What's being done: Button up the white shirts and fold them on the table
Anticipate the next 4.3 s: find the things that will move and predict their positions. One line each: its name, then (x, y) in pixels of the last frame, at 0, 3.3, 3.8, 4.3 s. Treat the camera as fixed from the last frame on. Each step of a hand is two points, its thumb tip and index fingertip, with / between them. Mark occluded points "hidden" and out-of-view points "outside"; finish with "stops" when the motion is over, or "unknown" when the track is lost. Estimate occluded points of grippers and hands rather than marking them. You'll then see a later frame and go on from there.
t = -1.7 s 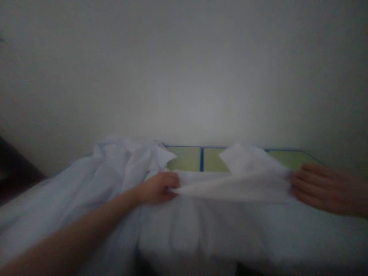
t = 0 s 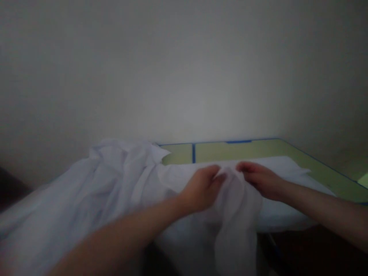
white shirt: (233, 199) (232, 192) (231, 192) (230, 188)
left hand: (225, 177)/(225, 184) (173, 163)/(173, 162) (175, 163)/(172, 163) (176, 154)/(169, 156)

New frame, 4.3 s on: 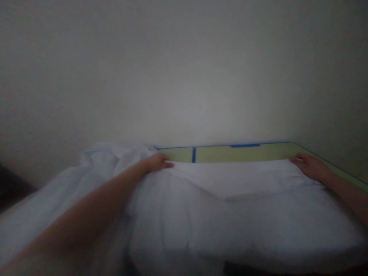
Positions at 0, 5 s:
white shirt: (236, 203) (226, 178)
left hand: (174, 165)/(166, 167) (169, 174)/(170, 174)
right hand: (291, 161)/(294, 162) (297, 166)/(298, 161)

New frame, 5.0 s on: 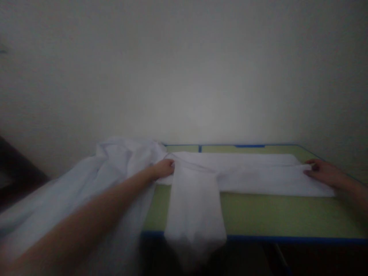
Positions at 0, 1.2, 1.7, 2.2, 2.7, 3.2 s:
right hand: (306, 168)/(307, 163) (215, 201)/(217, 172) unknown

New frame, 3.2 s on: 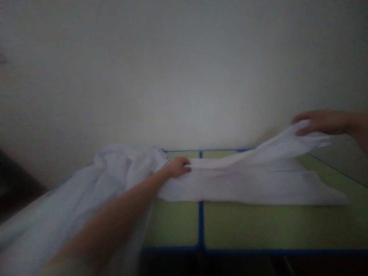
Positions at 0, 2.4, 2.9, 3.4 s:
left hand: (190, 170)/(189, 169) (176, 198)/(177, 194) (184, 202)/(185, 200) (183, 195)/(180, 193)
right hand: (297, 131)/(294, 127) (316, 179)/(310, 172) unknown

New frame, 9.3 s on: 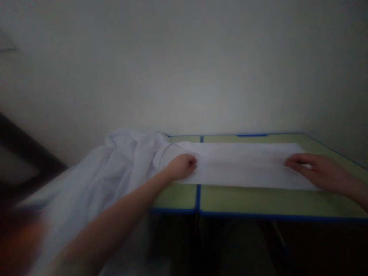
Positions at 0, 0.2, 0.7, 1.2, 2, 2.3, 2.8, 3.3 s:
white shirt: (236, 165) (234, 163) (238, 165) (239, 163) (243, 158) (242, 161) (238, 165) (237, 165)
left hand: (199, 166)/(198, 167) (217, 165)/(215, 157) (216, 157)/(215, 158) (217, 157)/(215, 153) (257, 185)/(262, 167) (241, 185)/(248, 167) (203, 185)/(212, 170) (176, 177)/(177, 171)
right hand: (292, 167)/(287, 165) (242, 173)/(237, 161) (290, 163)/(288, 159) (302, 158)/(305, 152) (274, 172)/(269, 157) (293, 178)/(287, 161) (299, 180)/(295, 161) (295, 171)/(291, 156)

